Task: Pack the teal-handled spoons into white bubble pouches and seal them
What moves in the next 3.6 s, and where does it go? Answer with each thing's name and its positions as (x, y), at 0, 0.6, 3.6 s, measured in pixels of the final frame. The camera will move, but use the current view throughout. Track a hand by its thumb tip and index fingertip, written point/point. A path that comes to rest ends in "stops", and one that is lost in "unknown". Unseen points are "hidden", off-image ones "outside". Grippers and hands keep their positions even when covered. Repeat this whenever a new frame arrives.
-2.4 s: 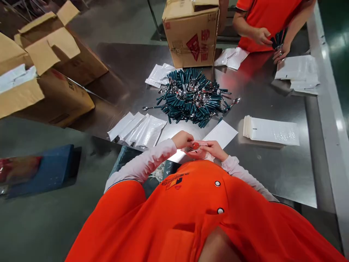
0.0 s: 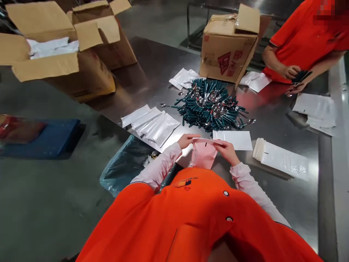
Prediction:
white bubble pouch: (203, 154) (203, 153) (178, 137)
left hand: (198, 141)/(198, 140) (199, 141)/(199, 133) (228, 119)/(223, 113)
right hand: (213, 145)/(212, 143) (213, 145)/(214, 141) (211, 123)/(211, 123)

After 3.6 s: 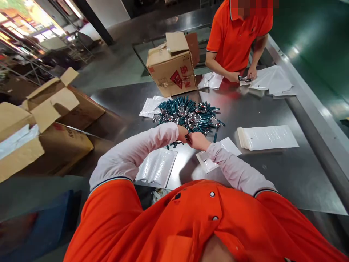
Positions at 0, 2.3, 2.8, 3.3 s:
bunch of teal-handled spoons: (188, 138) (204, 156) (194, 152) (186, 149)
left hand: (196, 132)/(190, 128) (209, 158)/(204, 154) unknown

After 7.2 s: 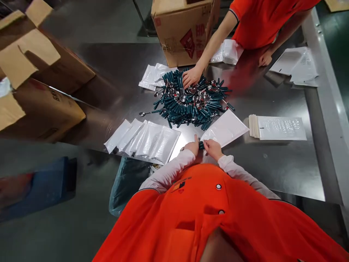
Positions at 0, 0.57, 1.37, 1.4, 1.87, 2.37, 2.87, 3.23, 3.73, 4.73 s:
white bubble pouch: (225, 130) (226, 139) (200, 153) (201, 154) (207, 152) (207, 145) (206, 147) (205, 141) stops
bunch of teal-handled spoons: (198, 146) (199, 143) (201, 138) (201, 138) hidden hidden hidden hidden hidden hidden
left hand: (197, 148)/(196, 141) (198, 144)/(198, 139) (202, 130)/(205, 126) (203, 135)/(207, 131) (197, 147)/(194, 144) (206, 138)/(205, 137) (214, 137)/(213, 134) (172, 102)/(175, 108) (200, 132)/(198, 131) (203, 133)/(202, 135)
right hand: (204, 142)/(203, 142) (202, 141)/(200, 137) (194, 149)/(194, 136) (194, 151)/(194, 138) (208, 146)/(206, 144) (211, 140)/(209, 142) (210, 140)/(208, 141) (213, 137)/(211, 137) (215, 138)/(214, 137) (210, 134)/(209, 134)

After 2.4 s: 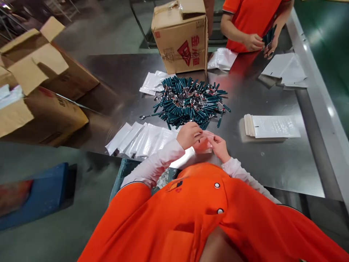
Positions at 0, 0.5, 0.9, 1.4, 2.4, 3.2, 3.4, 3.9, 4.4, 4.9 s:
white bubble pouch: (203, 143) (203, 146) (202, 140) (202, 141) (203, 142) (165, 142) stops
white adhesive backing strip: hidden hidden (181, 117) hidden hidden (119, 186) hidden hidden hidden hidden
left hand: (203, 137)/(201, 136) (210, 135)/(209, 132) (170, 103)/(173, 109) (197, 131)/(195, 132) (200, 133)/(199, 135) (139, 155)/(134, 154) unknown
right hand: (208, 139)/(206, 140) (206, 138)/(204, 139) (209, 135)/(208, 136) (211, 136)/(210, 136) (206, 133)/(205, 134) (209, 147)/(210, 148) (206, 140)/(208, 142) (206, 139)/(205, 141) (212, 143)/(211, 143) (208, 132)/(207, 133)

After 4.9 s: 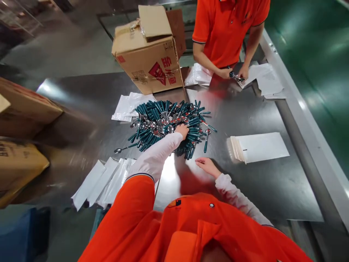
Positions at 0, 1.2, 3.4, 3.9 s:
bunch of teal-handled spoons: (189, 132) (182, 125) (193, 180) (182, 174)
right hand: (196, 163)/(195, 163) (197, 128)/(189, 132) unknown

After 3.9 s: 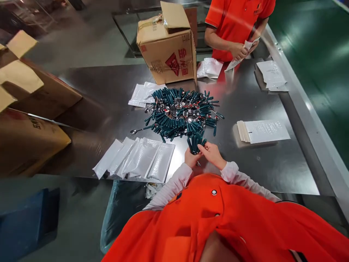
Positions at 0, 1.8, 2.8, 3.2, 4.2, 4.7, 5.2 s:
white bubble pouch: (266, 131) (267, 129) (228, 155) (231, 149) hidden hidden (256, 165)
bunch of teal-handled spoons: (195, 145) (207, 169) (200, 156) (200, 154) hidden hidden (245, 160)
left hand: (205, 152)/(198, 148) (203, 173)/(204, 169) (198, 159)/(194, 151) (202, 156)/(202, 146) unknown
right hand: (198, 146)/(199, 148) (249, 133)/(248, 133) (207, 155)/(206, 157) (206, 151)/(205, 153) unknown

